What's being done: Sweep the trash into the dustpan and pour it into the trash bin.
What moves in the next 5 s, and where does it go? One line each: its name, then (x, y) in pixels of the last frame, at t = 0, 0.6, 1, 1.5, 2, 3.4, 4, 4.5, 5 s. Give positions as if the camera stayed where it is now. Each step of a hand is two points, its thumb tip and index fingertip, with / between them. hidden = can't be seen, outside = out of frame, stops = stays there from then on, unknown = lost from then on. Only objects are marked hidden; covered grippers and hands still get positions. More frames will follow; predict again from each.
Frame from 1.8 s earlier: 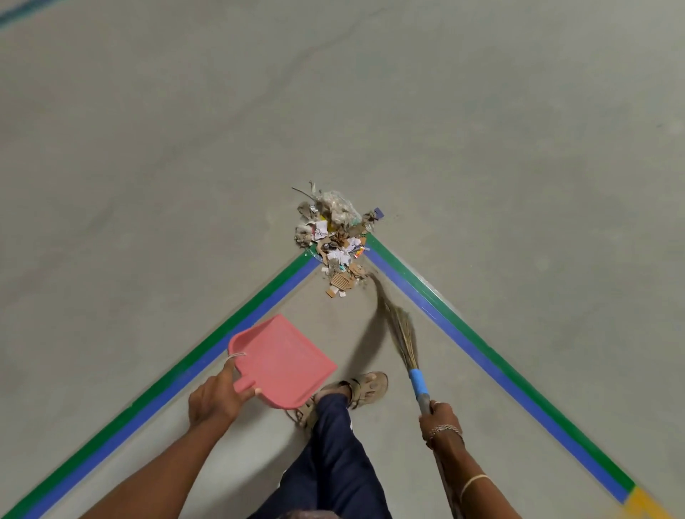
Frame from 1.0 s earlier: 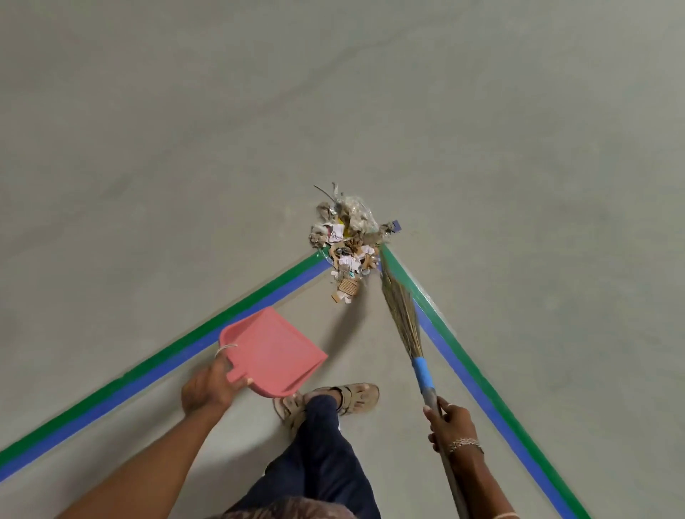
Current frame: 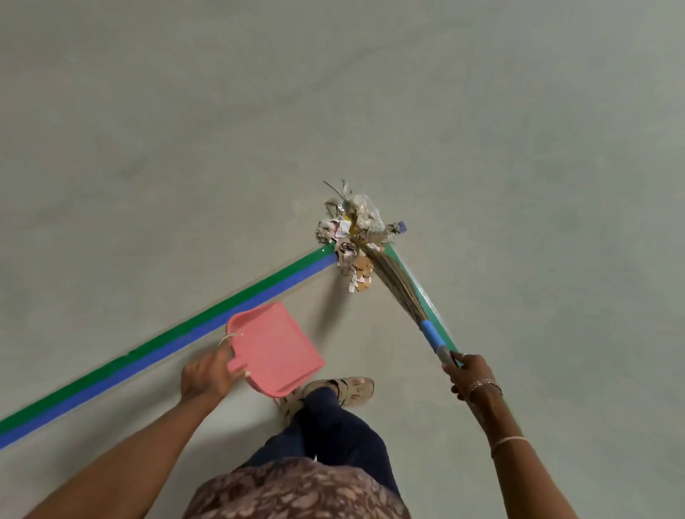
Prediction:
pink plastic dustpan: (273, 349) (314, 336) (372, 321) (377, 304) (344, 302) (340, 275) (344, 274) (336, 270) (308, 272)
grass broom with blue and metal handle: (428, 330) (441, 335) (495, 307) (509, 288) (458, 274) (407, 301) (425, 319) (436, 309) (440, 287)
bunch of cardboard and paper scraps: (359, 260) (381, 248) (388, 246) (369, 254) (369, 254) (356, 265) (349, 269) (340, 267) (308, 267)
bunch of crumpled plastic and paper litter: (362, 214) (362, 214) (362, 214) (362, 214) (362, 214) (336, 227) (351, 232) (330, 234) (330, 234)
left hand: (250, 368)/(234, 340) (299, 359)/(277, 338) (369, 342)/(340, 325) (371, 324)/(344, 308) (337, 316)/(322, 301) (332, 286)/(316, 270) (339, 287)/(320, 273) (332, 291)/(305, 278) (308, 300)/(265, 288)
right hand: (447, 367)/(446, 359) (463, 363)/(458, 356) (532, 343)/(525, 328) (539, 323)/(534, 325) (462, 300)/(469, 298) (423, 321)/(420, 314) (449, 339)/(442, 327) (471, 332)/(459, 322) (487, 307)/(472, 295)

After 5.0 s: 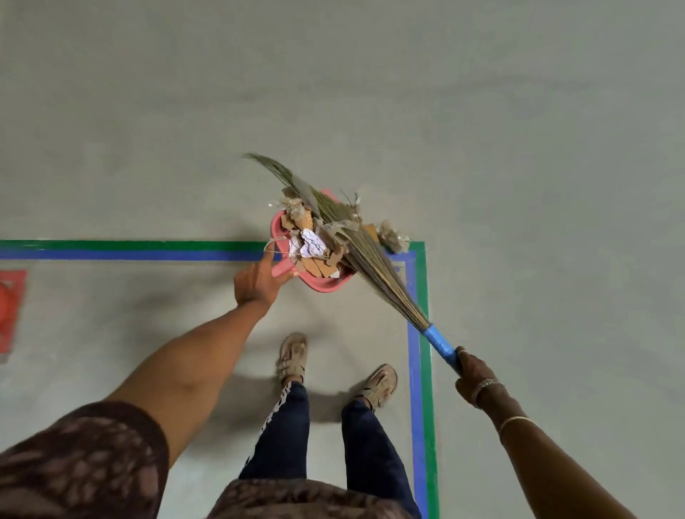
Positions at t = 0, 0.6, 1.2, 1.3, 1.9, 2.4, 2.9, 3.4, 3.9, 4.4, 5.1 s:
pink plastic dustpan: (312, 248) (185, 260) outside outside outside outside outside outside outside outside outside
grass broom with blue and metal handle: (431, 334) (380, 295) (206, 271) (173, 271) (30, 275) outside outside outside outside outside outside
bunch of cardboard and paper scraps: (315, 244) (195, 248) outside outside outside outside outside outside outside outside outside
left hand: (297, 273)/(268, 242) (174, 304)/(122, 277) outside outside outside outside outside outside outside outside outside
right hand: (466, 381)/(459, 361) (433, 335)/(419, 317) (254, 287)/(251, 277) (227, 282)/(220, 276) (80, 275)/(77, 270) outside outside outside outside outside outside

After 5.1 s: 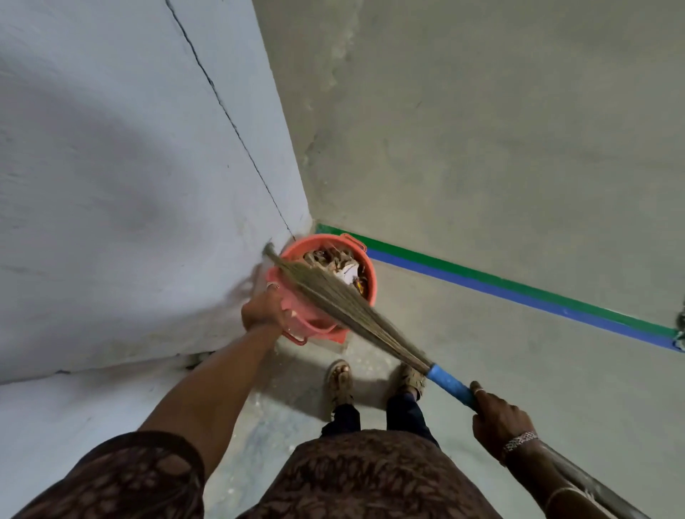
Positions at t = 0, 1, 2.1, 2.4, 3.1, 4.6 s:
pink plastic dustpan: (305, 300) (299, 311) (396, 308) (501, 308) outside outside
grass broom with blue and metal handle: (437, 373) (448, 392) (546, 427) (605, 439) outside outside
left hand: (286, 304)/(276, 298) (283, 327)/(265, 301) (361, 318)/(359, 274) (463, 319)/(459, 274) outside/(675, 285) outside
right hand: (481, 413)/(472, 379) (485, 452)/(480, 416) (539, 483)/(550, 470) (589, 483)/(600, 476) outside outside

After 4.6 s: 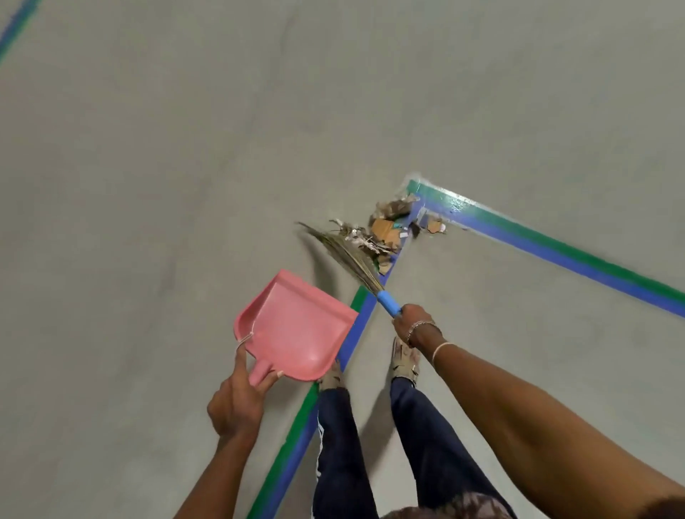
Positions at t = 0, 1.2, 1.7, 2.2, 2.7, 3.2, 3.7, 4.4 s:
pink plastic dustpan: (294, 326) (303, 298) (318, 306) (350, 310) (382, 300) (387, 266) (419, 247) (475, 257)
grass broom with blue and metal handle: (385, 299) (393, 302) (430, 317) (470, 343) (539, 349) (557, 309) (538, 173) (557, 181)
bunch of crumpled plastic and paper litter: (385, 230) (414, 223) (418, 215) (422, 220) (436, 207) (437, 194) (437, 194) (459, 190)
left hand: (278, 369)/(241, 347) (283, 325)/(259, 299) (297, 338)/(274, 309) (331, 338)/(304, 308) (372, 327)/(336, 303) (380, 292)/(349, 275) (414, 276)/(382, 260) (489, 286)/(445, 275)
right hand: (396, 318)/(400, 320) (403, 324)/(407, 329) (439, 344)/(445, 343) (478, 365)/(478, 367) (567, 385)/(565, 381) (583, 345)/(591, 342) (559, 196)/(563, 193) (591, 184)/(587, 189)

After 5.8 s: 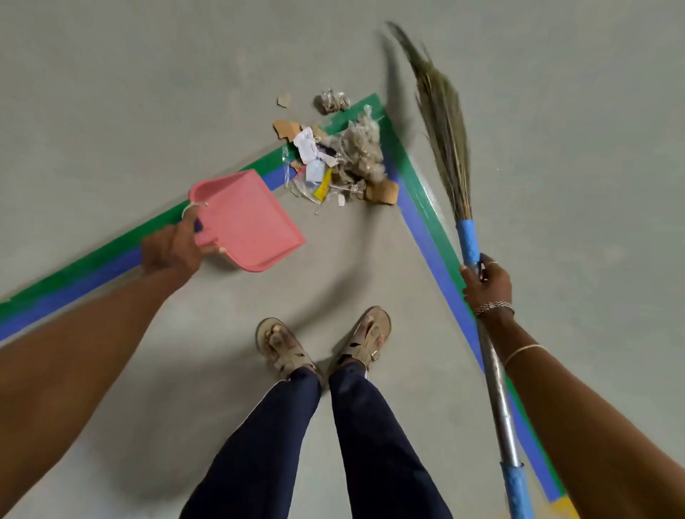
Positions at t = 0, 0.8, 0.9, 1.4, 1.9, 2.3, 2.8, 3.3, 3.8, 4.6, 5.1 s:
pink plastic dustpan: (244, 220) (285, 198) (286, 197) (291, 207) (274, 225) (194, 247) outside outside outside outside outside
grass broom with blue and metal handle: (467, 233) (399, 268) (410, 263) (393, 259) (392, 295) (393, 315) (372, 491) outside outside outside outside
bunch of crumpled plastic and paper litter: (340, 158) (290, 184) (294, 183) (302, 189) (272, 214) (186, 227) outside outside outside outside outside
left hand: (222, 244)/(197, 219) (274, 219)/(248, 188) (271, 220)/(245, 188) (275, 229)/(250, 200) (261, 251)/(229, 218) (181, 298)/(117, 257) outside outside outside outside outside
right hand: (463, 268)/(468, 261) (411, 303)/(414, 281) (419, 299)/(424, 277) (405, 294)/(407, 271) (412, 333)/(409, 304) (418, 364)/(419, 328) outside/(433, 466) outside outside outside outside

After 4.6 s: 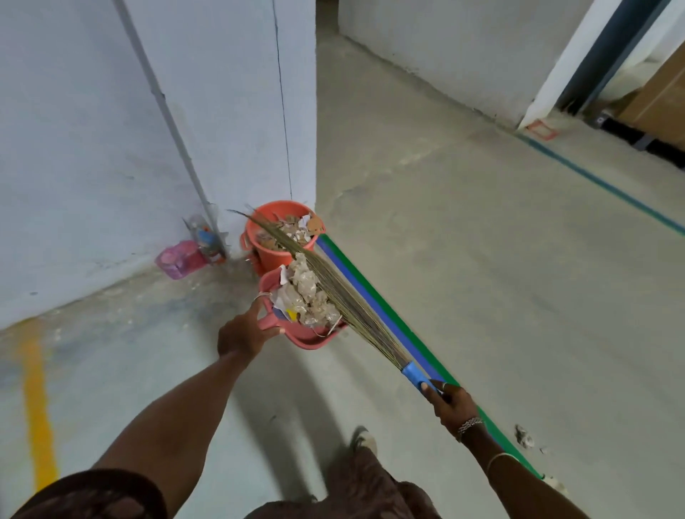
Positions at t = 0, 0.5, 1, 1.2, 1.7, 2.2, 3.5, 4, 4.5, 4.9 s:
pink plastic dustpan: (303, 307) (288, 241) (266, 200) (257, 189) (251, 178) (256, 183) stops
grass broom with blue and metal handle: (411, 371) (377, 290) (349, 240) (335, 229) (309, 214) (313, 226) (299, 234) (309, 231) (317, 245) (316, 252)
bunch of crumpled plastic and paper litter: (306, 295) (297, 207) (268, 160) (253, 153) (239, 134) (257, 144) (268, 164) stops
left hand: (284, 327)/(264, 301) (274, 256)/(250, 235) (255, 210)/(236, 196) (244, 201)/(230, 184) (229, 182)/(226, 172) (238, 189)/(231, 181) (240, 185)/(235, 178) (236, 186)/(233, 178) (238, 186)/(234, 171) (240, 184)/(237, 167)
right hand: (422, 386)/(423, 392) (390, 298)/(390, 306) (358, 249)/(361, 250) (340, 236)/(345, 238) (310, 218)/(320, 222) (311, 230)/(322, 236) (300, 237)/(310, 242) (309, 236)/(318, 242) (317, 251)/(324, 258) (315, 257)/(321, 265)

